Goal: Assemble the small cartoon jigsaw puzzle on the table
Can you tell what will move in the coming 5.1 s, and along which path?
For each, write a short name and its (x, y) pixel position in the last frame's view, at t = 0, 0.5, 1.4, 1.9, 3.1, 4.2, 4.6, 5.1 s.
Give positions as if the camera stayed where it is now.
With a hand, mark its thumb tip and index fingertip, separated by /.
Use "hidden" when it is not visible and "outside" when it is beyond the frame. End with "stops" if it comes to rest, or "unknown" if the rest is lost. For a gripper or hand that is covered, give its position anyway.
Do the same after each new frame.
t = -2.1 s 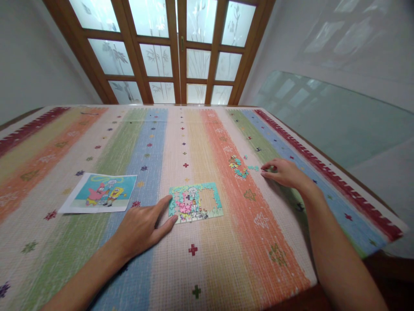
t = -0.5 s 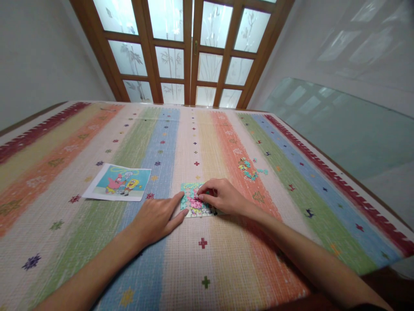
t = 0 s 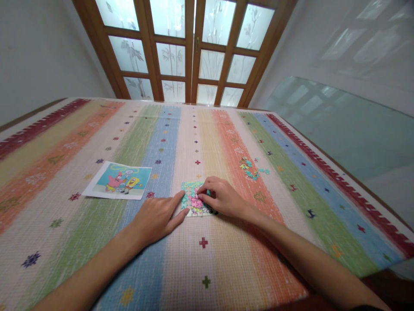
small pale turquoise jigsaw piece: (256, 159) (256, 159) (256, 159) (256, 159) (256, 159) (207, 183) (197, 188) (197, 189)
right hand: (201, 196)/(198, 198) (198, 196)/(199, 198) (204, 190)/(203, 189) (215, 218)/(207, 185) (257, 161)/(256, 161) (209, 183)/(208, 183) (200, 189)/(198, 190) (200, 190)/(199, 191)

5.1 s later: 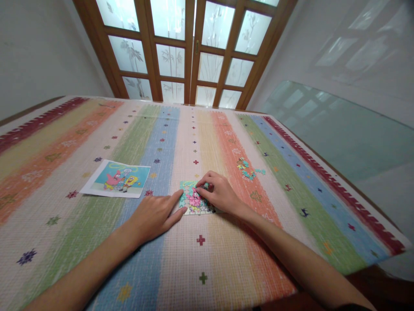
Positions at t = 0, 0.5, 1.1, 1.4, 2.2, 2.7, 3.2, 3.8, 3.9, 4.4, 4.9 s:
right hand: (198, 189)/(197, 190) (197, 190)/(195, 190) (217, 198)/(211, 177) (217, 218)/(210, 177) (218, 214)/(207, 180) (216, 211)/(209, 184) (246, 176)/(245, 174) (256, 170)/(255, 170) (252, 170)/(252, 170) (262, 174)/(257, 171) (265, 174)/(261, 172)

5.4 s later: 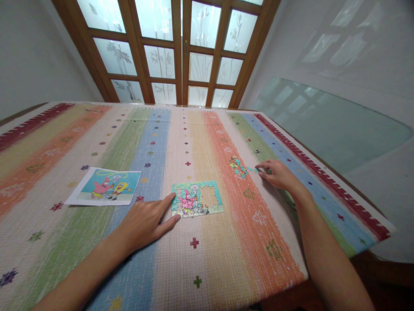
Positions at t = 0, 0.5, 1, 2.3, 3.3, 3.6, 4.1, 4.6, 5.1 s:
small teal jigsaw piece: (256, 170) (256, 170) (252, 172) (184, 187) (182, 190) (182, 191) stops
right hand: (259, 172)/(254, 170) (257, 171)/(254, 171) (253, 172)/(255, 173) (188, 192)/(183, 189) (189, 191)/(182, 189) (185, 193)/(183, 191) (181, 194)/(183, 193) (180, 194)/(180, 193) (196, 173)/(193, 174)

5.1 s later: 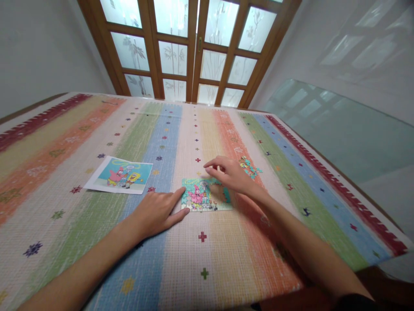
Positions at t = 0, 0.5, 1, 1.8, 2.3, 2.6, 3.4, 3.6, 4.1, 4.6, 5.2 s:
right hand: (208, 169)/(204, 170) (258, 161)/(252, 163) (249, 165)/(250, 165) (249, 163)/(247, 161) (250, 165)/(249, 165) (249, 170)/(248, 167) (266, 165)/(259, 167) (262, 168)/(258, 169) (259, 174)/(256, 170) (257, 174)/(253, 169) (260, 174)/(259, 173)

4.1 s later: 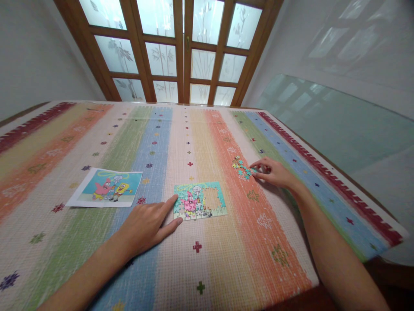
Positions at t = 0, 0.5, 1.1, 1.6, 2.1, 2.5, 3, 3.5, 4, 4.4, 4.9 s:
right hand: (253, 174)/(250, 170) (252, 175)/(248, 170) (255, 174)/(254, 173) (251, 172)/(241, 170) (249, 169)/(240, 167) (244, 174)/(235, 173) (253, 174)/(242, 163) (260, 175)/(252, 168) (259, 175)/(252, 172) (260, 176)/(252, 175) (262, 174)/(253, 169)

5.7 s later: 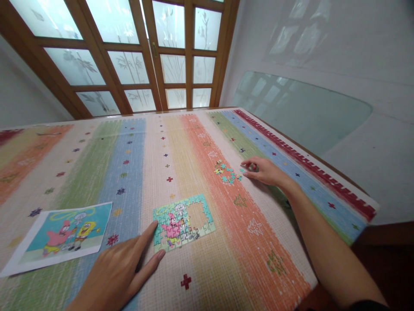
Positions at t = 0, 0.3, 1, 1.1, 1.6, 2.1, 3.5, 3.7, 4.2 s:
small teal jigsaw piece: hidden hidden hidden hidden hidden (236, 177) (231, 176) (229, 174) (215, 188)
right hand: (244, 173)/(241, 167) (236, 174)/(230, 168) (225, 176)/(220, 168) (231, 171)/(226, 166) (246, 173)/(238, 172) (238, 179)/(236, 176) (233, 177)/(237, 177) (231, 176)/(229, 174) (216, 191)/(217, 192)

